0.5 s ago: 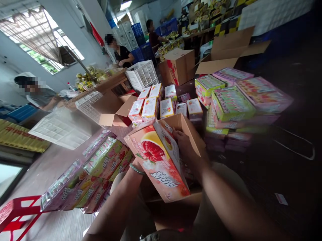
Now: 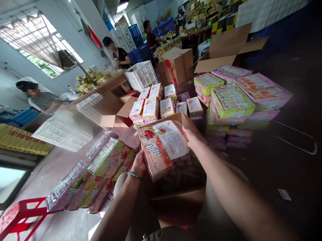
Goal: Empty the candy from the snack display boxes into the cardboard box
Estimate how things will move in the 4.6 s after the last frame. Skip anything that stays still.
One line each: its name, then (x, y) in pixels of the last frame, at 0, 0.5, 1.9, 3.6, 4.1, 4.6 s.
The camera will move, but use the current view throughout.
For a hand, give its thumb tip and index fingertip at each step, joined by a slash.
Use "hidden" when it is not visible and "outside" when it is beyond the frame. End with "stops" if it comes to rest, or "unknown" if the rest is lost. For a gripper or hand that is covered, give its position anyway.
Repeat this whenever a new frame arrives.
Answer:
red-orange snack display box: (164, 146) (155, 143) (166, 146) (159, 143) (78, 187) (104, 240)
left hand: (146, 145)/(151, 146) (144, 141)/(150, 139) (141, 147)/(139, 140) (126, 167)/(130, 163) outside/(11, 232) outside
right hand: (180, 123)/(182, 127) (161, 145)/(171, 129) (186, 118)/(176, 119) (157, 152)/(160, 145) (159, 170)/(166, 163) (174, 200)/(166, 191)

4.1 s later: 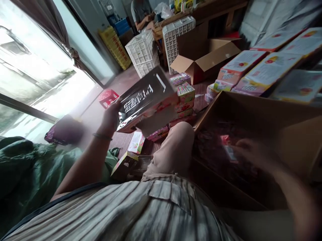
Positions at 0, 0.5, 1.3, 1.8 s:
red-orange snack display box: (147, 104) (139, 142) (139, 146) (139, 146)
purple snack display box: (158, 134) (158, 134) (158, 126) (156, 132)
left hand: (119, 102)/(123, 101) (138, 147)/(130, 140) (159, 132)/(153, 127) (159, 136)/(154, 131)
right hand: (227, 146)/(236, 148) (204, 171)/(199, 160) (211, 178)/(206, 174) (213, 178)/(210, 173)

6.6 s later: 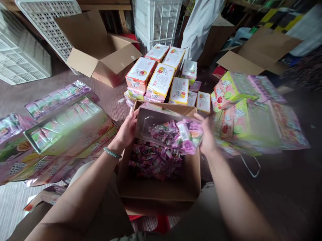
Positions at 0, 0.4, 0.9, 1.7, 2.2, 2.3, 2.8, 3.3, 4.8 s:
purple snack display box: (169, 129) (170, 128) (173, 121) (175, 123) (182, 135) (182, 135) (80, 90) outside (15, 231)
pink and yellow snack display box: hidden hidden hidden hidden hidden hidden hidden (72, 177) (89, 164)
purple candy packet: hidden (193, 135) (193, 127) (198, 112) (199, 118) (198, 119) (158, 158) hidden hidden
left hand: (136, 109)/(143, 107) (145, 118)/(147, 113) (148, 122)/(147, 111) (150, 124)/(162, 128) (159, 137)/(170, 147) (158, 134)/(168, 142) outside/(28, 123) outside (85, 170)/(76, 172)
right hand: (206, 119)/(195, 113) (222, 114)/(207, 106) (210, 119)/(196, 110) (190, 126)/(190, 119) (190, 124)/(190, 116) (185, 125)/(187, 120) (157, 160)/(158, 152) (146, 188)/(142, 179) unknown

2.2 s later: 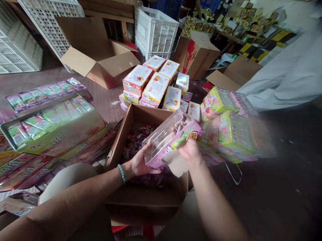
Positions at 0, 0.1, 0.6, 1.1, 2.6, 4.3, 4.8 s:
purple snack display box: (172, 141) (172, 140) (79, 87) outside outside stops
pink and yellow snack display box: hidden hidden hidden (47, 183) (69, 169) (49, 206) outside
purple candy packet: (188, 125) (187, 125) (147, 162) hidden hidden hidden hidden
left hand: (150, 141)/(160, 151) (149, 138)/(159, 147) outside/(9, 115) outside (63, 176)/(52, 179) (51, 205)/(45, 205) outside
right hand: (179, 129)/(180, 122) (175, 131)/(177, 126) (147, 164)/(148, 157) (133, 196)/(129, 186) unknown

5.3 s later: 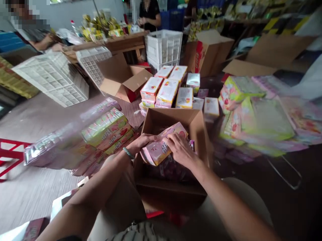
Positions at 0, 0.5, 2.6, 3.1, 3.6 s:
pink and yellow snack display box: (164, 144) (166, 146) (167, 140) (168, 125) (176, 129)
left hand: (159, 140)/(160, 140) (160, 141)/(163, 140) (151, 122)/(151, 127) (147, 121)/(155, 122) (139, 114)/(152, 119)
right hand: (173, 144)/(163, 140) (170, 148)/(165, 145) (196, 124)/(200, 125) (198, 122)/(188, 123) (185, 126)/(186, 120)

